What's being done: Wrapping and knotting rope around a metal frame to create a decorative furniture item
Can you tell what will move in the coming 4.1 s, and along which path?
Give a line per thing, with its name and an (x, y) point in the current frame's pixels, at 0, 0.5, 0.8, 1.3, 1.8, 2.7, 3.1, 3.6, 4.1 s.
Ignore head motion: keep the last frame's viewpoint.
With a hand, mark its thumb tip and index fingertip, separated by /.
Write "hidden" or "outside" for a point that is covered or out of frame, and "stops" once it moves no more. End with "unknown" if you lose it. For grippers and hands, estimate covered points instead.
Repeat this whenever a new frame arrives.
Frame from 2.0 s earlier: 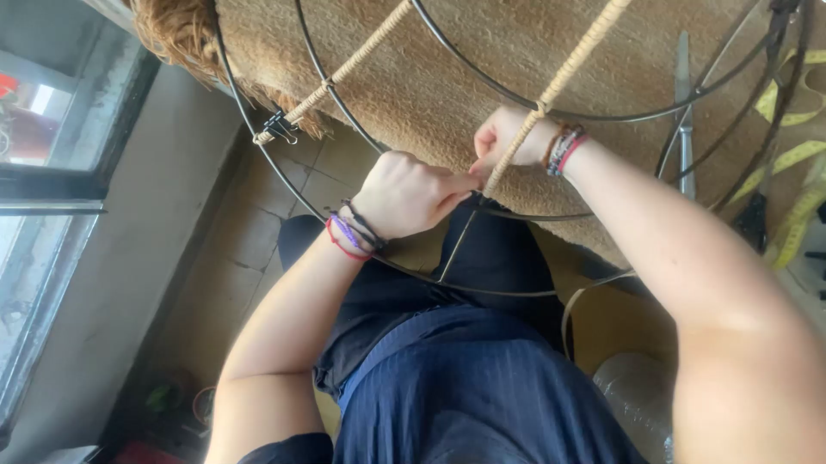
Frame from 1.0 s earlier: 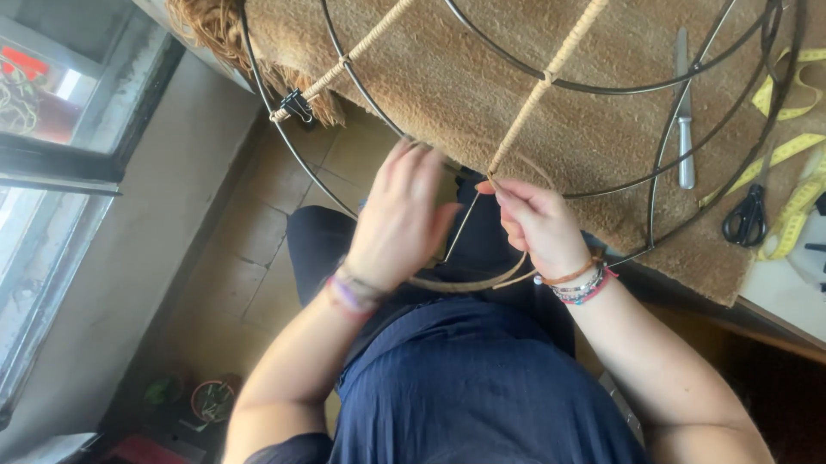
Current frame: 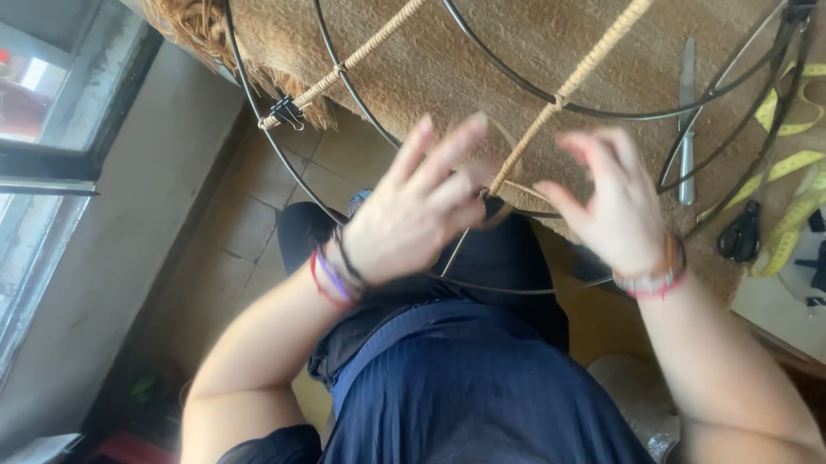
tan rope strand: (514, 148) (440, 259) (430, 289) (516, 286) (505, 263) (438, 328) (434, 257) (469, 266) (499, 156)
left hand: (465, 215)/(479, 216) (380, 222)/(362, 224) (490, 223)/(479, 179) (482, 189)/(486, 172) (487, 209)/(469, 197) (435, 228)/(437, 215) (505, 196)/(493, 179) (504, 207)/(492, 207) (424, 222)/(428, 257)
right hand: (539, 186)/(561, 142) (501, 227)/(492, 220) (488, 226)/(493, 230) (497, 163)/(518, 170) (526, 176)/(564, 110) (490, 212)/(479, 228) (502, 138)/(496, 145) (513, 177)/(510, 160) (504, 251)/(491, 256)

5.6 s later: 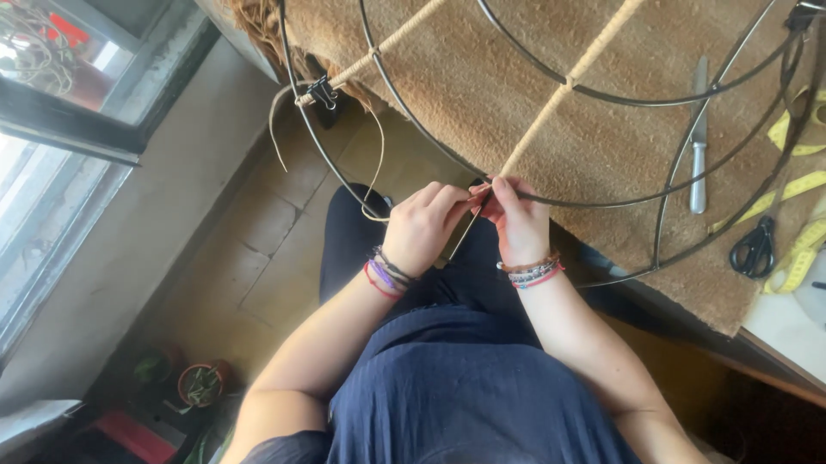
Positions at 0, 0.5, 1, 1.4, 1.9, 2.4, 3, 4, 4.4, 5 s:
tan rope strand: (379, 161) (430, 333) (471, 302) (458, 341) (457, 272) (482, 299) (456, 329) (360, 135) (347, 177) (385, 144)
left hand: (470, 205)/(467, 197) (484, 207)/(482, 223) (473, 210)/(467, 216) (471, 199)/(474, 217) (494, 184)/(474, 194) (505, 184)/(516, 202) (465, 200)/(454, 191) (416, 184)/(426, 133) (469, 196)/(471, 193) (502, 197)/(487, 203)
right hand: (497, 179)/(487, 180) (505, 183)/(499, 180) (507, 184)/(500, 184) (521, 177)/(509, 183) (514, 174)/(488, 173) (492, 276)/(483, 269) (535, 240)/(539, 221) (506, 201)/(514, 183) (502, 203)/(510, 184) (499, 194)/(505, 191)

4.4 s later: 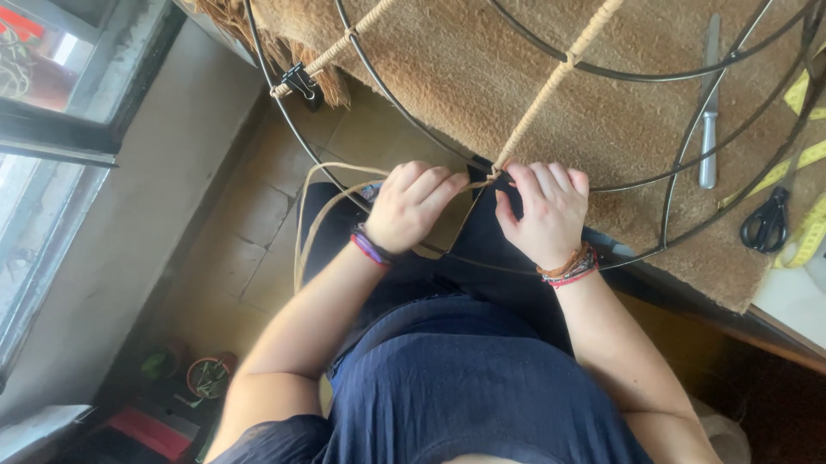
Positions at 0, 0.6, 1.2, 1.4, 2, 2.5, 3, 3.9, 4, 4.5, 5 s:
tan rope strand: (329, 174) (371, 130) (515, 255) (476, 294) (447, 303) (460, 229) (499, 266) (503, 210) (475, 188) (462, 320) (405, 301)
left hand: (462, 187)/(465, 183) (498, 181)/(482, 188) (522, 198)/(507, 215) (496, 191)/(493, 206) (475, 173)/(453, 189) (470, 185)/(464, 207) (489, 194)/(481, 206) (409, 164)/(407, 138) (451, 193)/(448, 209) (490, 195)/(478, 210) (438, 189)/(428, 211)
right hand: (498, 191)/(506, 170) (494, 181)/(501, 177) (491, 308)/(487, 303) (523, 244)/(517, 235) (490, 185)/(502, 185) (551, 243)/(539, 246) (544, 282)/(548, 260) (515, 224)/(512, 218) (508, 247)/(503, 237) (534, 274)/(531, 259) (491, 184)/(480, 183)

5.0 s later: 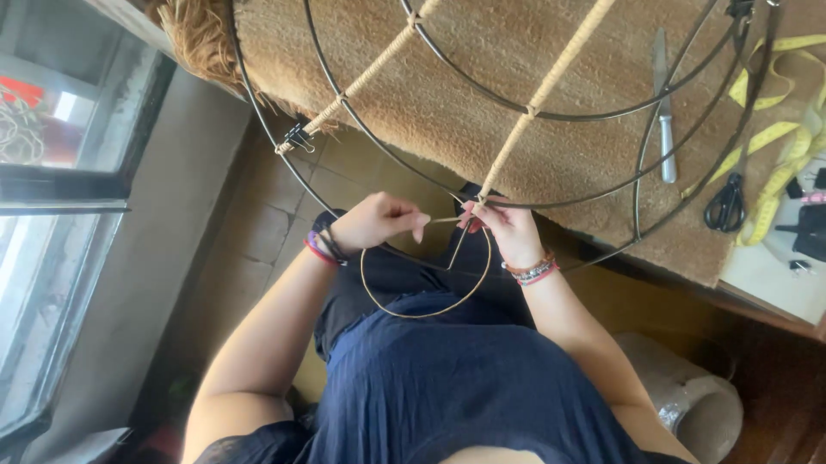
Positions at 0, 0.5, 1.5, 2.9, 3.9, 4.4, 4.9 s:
tan rope strand: (413, 316) (379, 315) (433, 262) (415, 297) (436, 332) (459, 321) (479, 244)
left hand: (429, 219)/(423, 238) (430, 251)/(461, 232) (437, 230)/(429, 213) (459, 195)/(457, 191) (474, 222)/(466, 227) (431, 213)/(426, 232) (451, 212)/(444, 209)
right hand: (475, 206)/(465, 205) (469, 201)/(462, 200) (475, 204)/(465, 202) (477, 217)/(462, 214) (490, 234)/(480, 234) (494, 225)/(490, 213) (510, 247)/(496, 255)

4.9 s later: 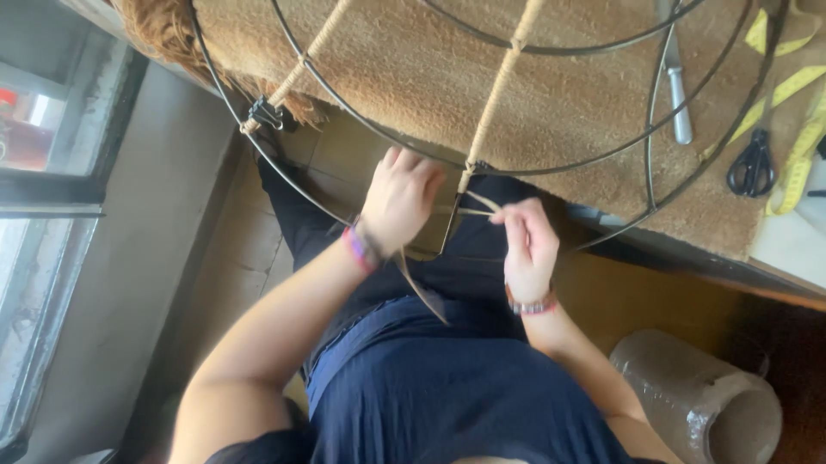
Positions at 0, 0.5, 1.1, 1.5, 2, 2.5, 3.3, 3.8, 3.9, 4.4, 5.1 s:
tan rope strand: (475, 211) (420, 295) (444, 277) (433, 174) (434, 290) (260, 119) (275, 222) (423, 214) (363, 283) (474, 202) (429, 292)
left hand: (442, 178)/(435, 176) (461, 191)/(463, 203) (476, 188)/(455, 189) (463, 202)/(485, 215) (429, 199)/(416, 197) (421, 199)/(422, 219) (420, 228)/(408, 231) (437, 187)/(415, 188) (444, 174)/(428, 184) (421, 154)/(416, 149) (455, 193)/(457, 209)
right hand: (510, 209)/(495, 221) (489, 249)/(482, 240) (474, 204)/(471, 188) (444, 275)/(443, 270) (470, 213)/(467, 205) (458, 188)/(453, 186) (457, 190)/(454, 191) (472, 184)/(463, 186) (476, 187)/(469, 178) (489, 211)/(488, 209) (477, 209)/(471, 203)

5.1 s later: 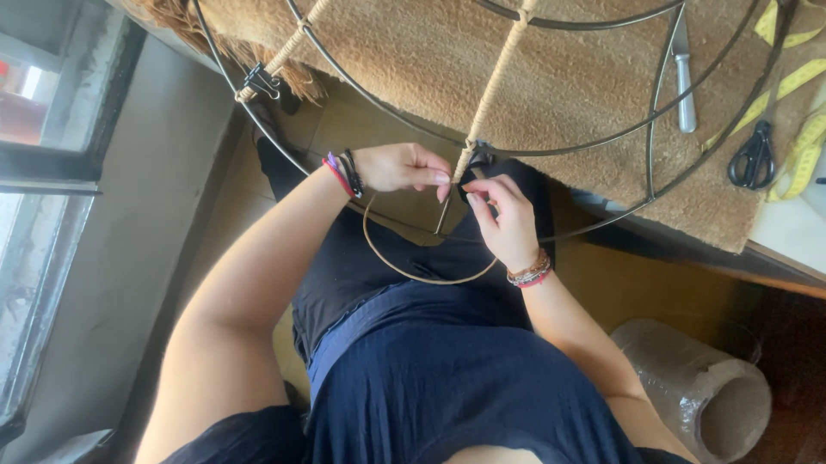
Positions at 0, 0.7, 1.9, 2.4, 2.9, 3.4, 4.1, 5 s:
tan rope strand: (419, 277) (476, 175) (484, 177) (472, 223) (362, 99) (405, 52) (447, 184) (418, 295)
left hand: (449, 178)/(450, 195) (452, 196)/(456, 201) (444, 163)/(439, 163) (445, 251)/(455, 185) (418, 199)/(401, 197) (448, 195)/(427, 205) (458, 181)/(458, 182) (449, 194)/(449, 207)
right hand: (470, 194)/(464, 187) (457, 233)/(458, 230) (480, 205)/(475, 208) (444, 303)/(434, 286) (528, 218)/(495, 216) (464, 199)/(452, 195) (458, 198)/(448, 183) (469, 259)/(458, 247)

